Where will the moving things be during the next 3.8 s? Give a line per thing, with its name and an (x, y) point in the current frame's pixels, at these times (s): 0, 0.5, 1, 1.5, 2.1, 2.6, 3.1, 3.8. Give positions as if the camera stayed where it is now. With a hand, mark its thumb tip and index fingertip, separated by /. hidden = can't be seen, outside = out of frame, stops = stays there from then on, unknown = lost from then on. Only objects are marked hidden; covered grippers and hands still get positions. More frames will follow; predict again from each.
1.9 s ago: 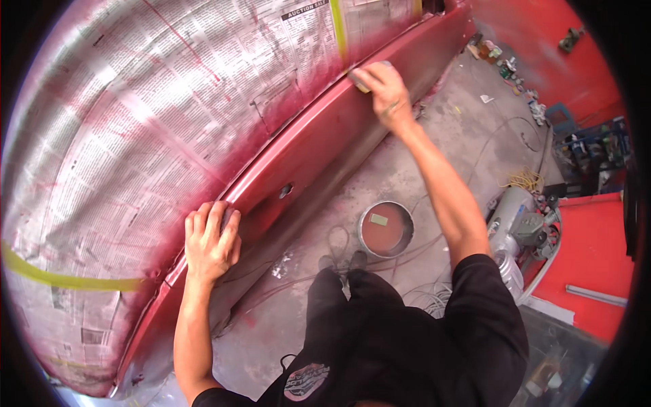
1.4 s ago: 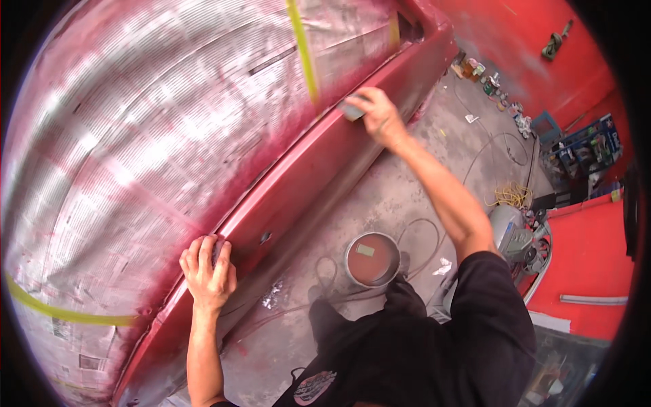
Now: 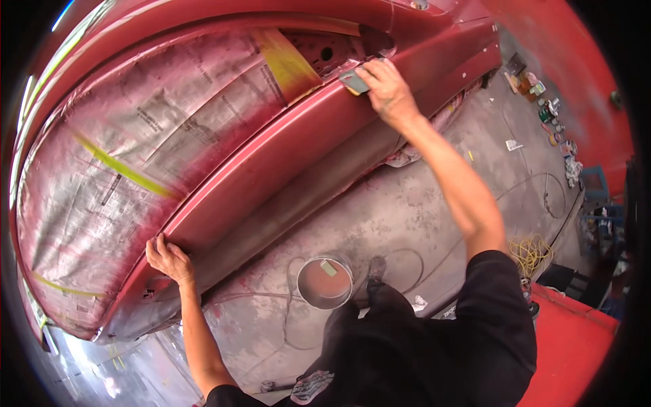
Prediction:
grey and yellow sanding block: (356, 81) (336, 96) (371, 75) (325, 105) (319, 208) (326, 295) (332, 288) (360, 196)
left hand: (168, 246)/(158, 235) (167, 250)/(157, 239) (167, 246)/(157, 236) (167, 247)/(157, 237) (167, 241)/(160, 228) (317, 287)/(320, 290) (328, 286)/(323, 284) (283, 256)/(289, 244)
right hand: (365, 86)/(353, 76) (354, 97)/(342, 85) (374, 86)/(366, 69) (344, 109)/(337, 88) (321, 209)/(321, 199) (327, 290)/(329, 286) (336, 288)/(336, 280) (357, 204)/(368, 189)

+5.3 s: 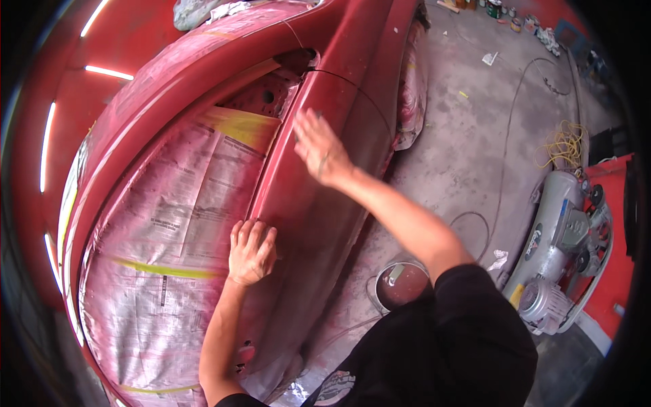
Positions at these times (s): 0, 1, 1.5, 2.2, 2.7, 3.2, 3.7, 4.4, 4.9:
grey and yellow sanding block: hidden (311, 129) hidden hidden (323, 65) (353, 64) (340, 69) (318, 78) hidden
right hand: (300, 136)/(302, 108) (305, 140)/(317, 113) (339, 92)/(353, 78) (335, 68)/(342, 47) (321, 82)/(329, 58) (346, 71)/(359, 57) (323, 120)/(334, 96) (309, 101)/(315, 77) (285, 193)/(292, 162)

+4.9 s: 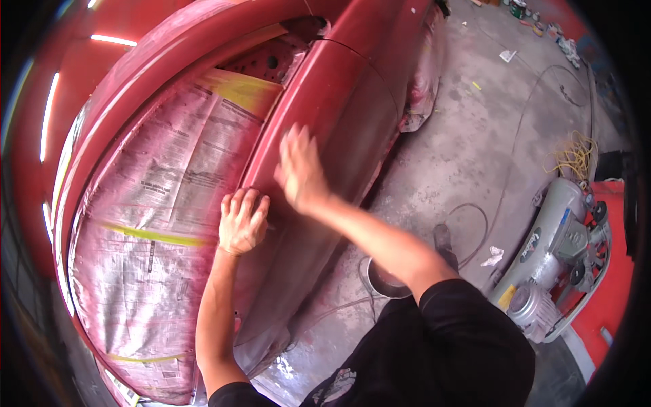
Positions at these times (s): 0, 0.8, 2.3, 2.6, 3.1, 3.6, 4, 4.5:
grey and yellow sanding block: hidden hidden (328, 129) (300, 169) (263, 226) (248, 221) (249, 222) (259, 229)
left hand: (259, 215)/(267, 196) (252, 231)/(258, 215) (248, 235)/(256, 219) (251, 231)/(258, 215) (236, 278)/(239, 267) stops
right hand: (281, 164)/(291, 132) (312, 108)/(337, 90) (314, 139)/(333, 114) (276, 214)/(283, 186) (259, 247)/(256, 223) (250, 245)/(241, 219) (246, 241)/(240, 216) (254, 252)/(250, 227)

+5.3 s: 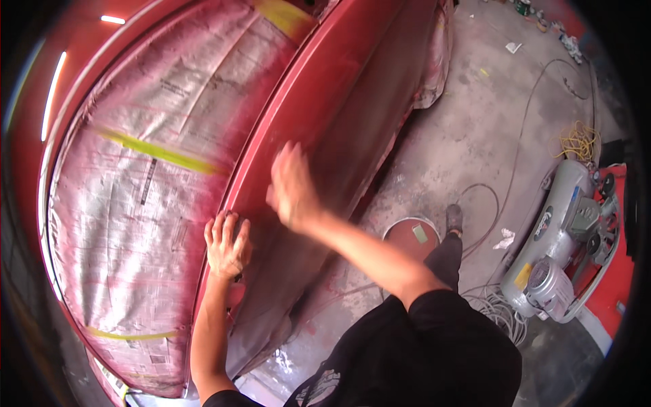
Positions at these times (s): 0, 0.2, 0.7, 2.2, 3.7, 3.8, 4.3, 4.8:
grey and yellow sanding block: hidden hidden hidden (283, 117) (357, 208) (342, 212) (329, 223) hidden
purple rag: hidden hidden hidden hidden (392, 234) (387, 225) (382, 156) (307, 83)
left hand: (245, 237)/(247, 219) (241, 239)/(245, 224) (265, 179)/(270, 154) (274, 178)/(271, 156) (358, 225)/(361, 218) (357, 223)/(359, 217) (329, 231)/(322, 231) (245, 205)/(228, 229)
right hand: (277, 171)/(288, 139) (306, 98)/(313, 69) (333, 33)/(341, 13) (288, 142)/(274, 115) (344, 192)/(336, 187) (361, 200)/(347, 188) (375, 162)/(359, 161) (322, 77)/(296, 91)

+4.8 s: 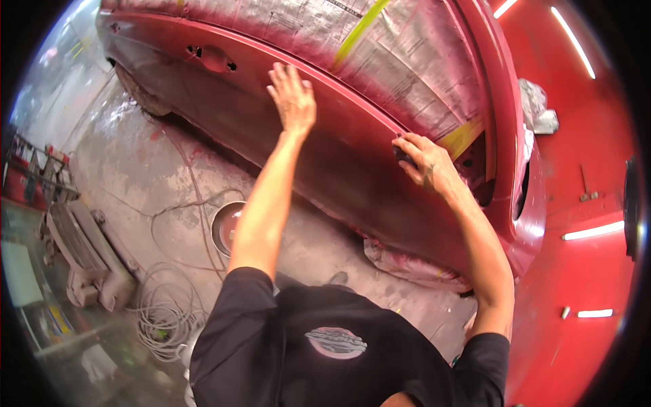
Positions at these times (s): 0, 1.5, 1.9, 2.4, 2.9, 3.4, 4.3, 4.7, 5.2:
grey and yellow sanding block: hidden hidden (311, 117) (315, 108) (345, 139) (285, 118) hidden hidden hidden
purple rag: (403, 153) (350, 125) (350, 125) (348, 124) (349, 124) (347, 121) (279, 85) stops
left hand: (308, 86)/(289, 68) (277, 91)/(259, 85) (331, 118)/(308, 104) (332, 110)/(312, 91) (359, 138)/(341, 114) (298, 114)/(281, 110) (237, 84)/(228, 80) (213, 70)/(206, 69) (209, 73)/(199, 69)
right hand: (406, 165)/(398, 143) (362, 132)/(343, 120) (361, 130)/(344, 119) (364, 133)/(345, 118) (365, 123)/(349, 110) (364, 126)/(346, 114) (297, 83)/(274, 76) stops

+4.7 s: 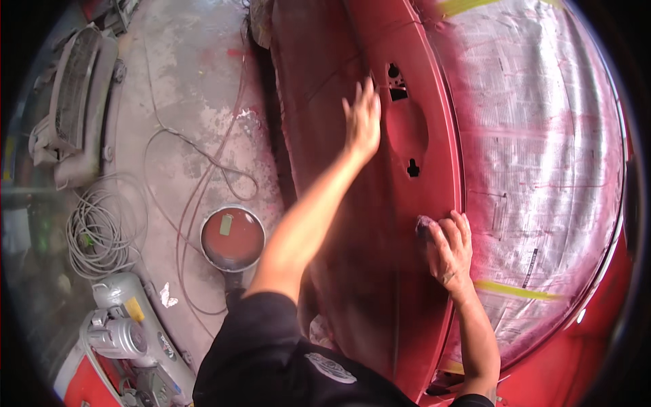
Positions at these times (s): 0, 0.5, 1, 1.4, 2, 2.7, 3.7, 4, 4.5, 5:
left hand: (378, 102)/(368, 82) (365, 90)/(358, 70) (370, 113)/(362, 91) (362, 80)/(354, 62) (377, 123)/(370, 98) (377, 94)/(368, 77) (381, 107)/(372, 85) (377, 135)/(371, 112) (367, 92)/(358, 72) (363, 90)/(354, 70)

